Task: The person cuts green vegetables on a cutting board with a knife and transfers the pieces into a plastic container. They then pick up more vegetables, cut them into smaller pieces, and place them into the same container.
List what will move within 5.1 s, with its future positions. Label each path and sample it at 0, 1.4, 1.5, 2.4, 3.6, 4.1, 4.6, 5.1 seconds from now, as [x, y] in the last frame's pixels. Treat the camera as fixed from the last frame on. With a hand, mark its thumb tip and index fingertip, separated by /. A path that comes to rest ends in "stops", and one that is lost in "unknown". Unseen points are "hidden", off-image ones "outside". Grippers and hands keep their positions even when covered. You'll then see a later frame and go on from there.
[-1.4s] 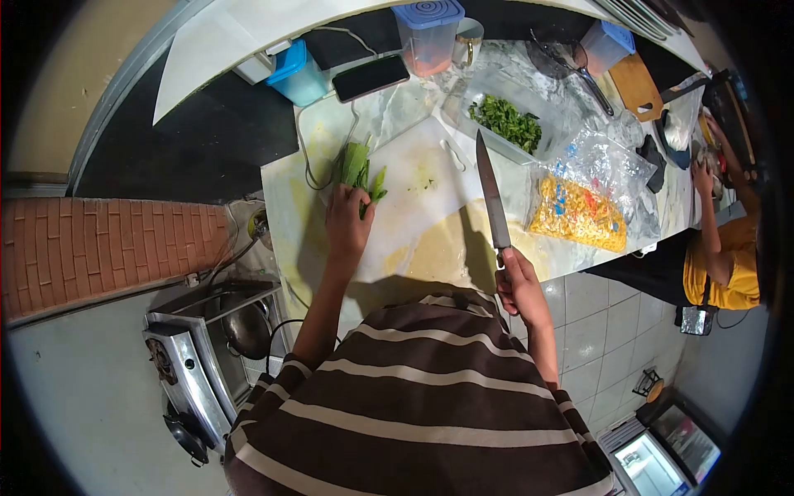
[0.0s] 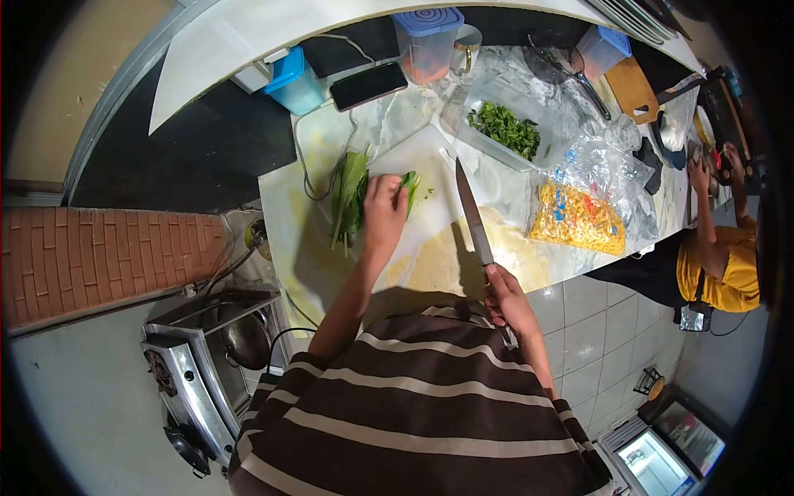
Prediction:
large kitchen knife: [476, 231] [454, 233] [454, 233] [458, 232] [458, 236] [449, 241] [448, 245] [484, 219]
small bunch of leafy green stalks: [397, 195] [407, 205] [407, 205] [388, 205] [336, 210] [326, 234] [343, 199] [361, 199]
left hand: [405, 192]/[400, 183] [420, 205]/[423, 200] [420, 206]/[423, 201] [401, 204]/[405, 194] [342, 200]/[338, 192] [331, 222]/[328, 215] [352, 190]/[348, 183] [372, 193]/[368, 187]
right hand: [491, 266]/[484, 283] [475, 266]/[485, 264] [473, 265]/[485, 264] [473, 263]/[479, 264] [482, 259]/[488, 277] [475, 266]/[492, 281] [474, 269]/[485, 286] [497, 262]/[509, 245]

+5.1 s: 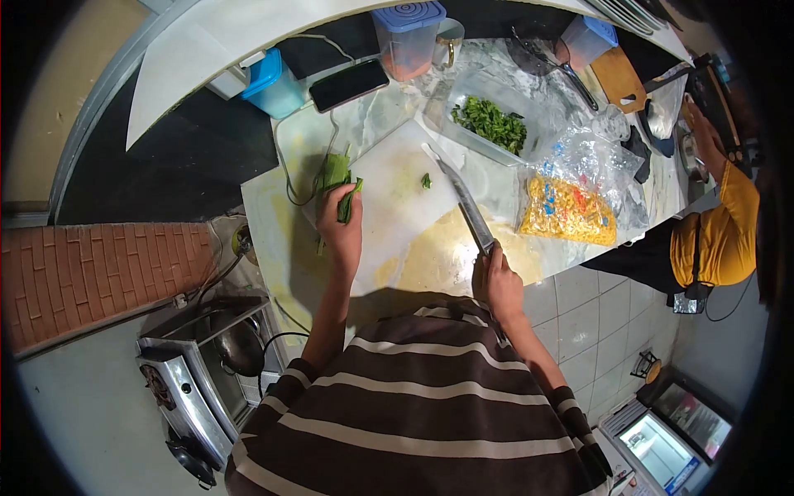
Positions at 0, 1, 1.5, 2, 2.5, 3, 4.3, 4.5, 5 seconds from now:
large kitchen knife: [473, 216] [440, 236] [432, 236] [430, 227] [438, 225] [428, 230] [426, 227] stops
small bunch of leafy green stalks: [346, 203] [388, 209] [386, 209] [384, 206] [385, 200] [384, 205] stops
left hand: [356, 196]/[352, 190] [402, 209]/[402, 200] [394, 213]/[397, 207] [394, 207]/[397, 201] [394, 201]/[399, 188] [392, 209]/[395, 200] stops
right hand: [487, 260]/[498, 241] [460, 274]/[465, 272] [456, 272]/[463, 271] [453, 260]/[467, 259] [460, 263]/[471, 263] [450, 266]/[462, 267] [447, 263]/[458, 263] [446, 263]/[457, 263] [445, 255]/[458, 254]

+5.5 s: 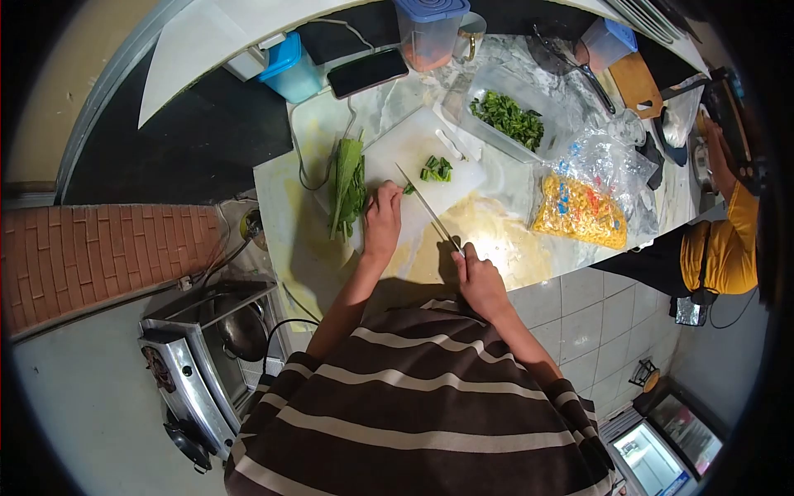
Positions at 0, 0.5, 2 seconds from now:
large kitchen knife: [437, 219] [433, 223] [471, 213]
small bunch of leafy green stalks: [399, 192] [401, 193] [417, 183]
left hand: [398, 195]/[395, 190] [398, 193]/[390, 190] [406, 185]/[392, 168]
right hand: [456, 257]/[467, 257] [454, 257]/[465, 257] [490, 232]/[481, 244]

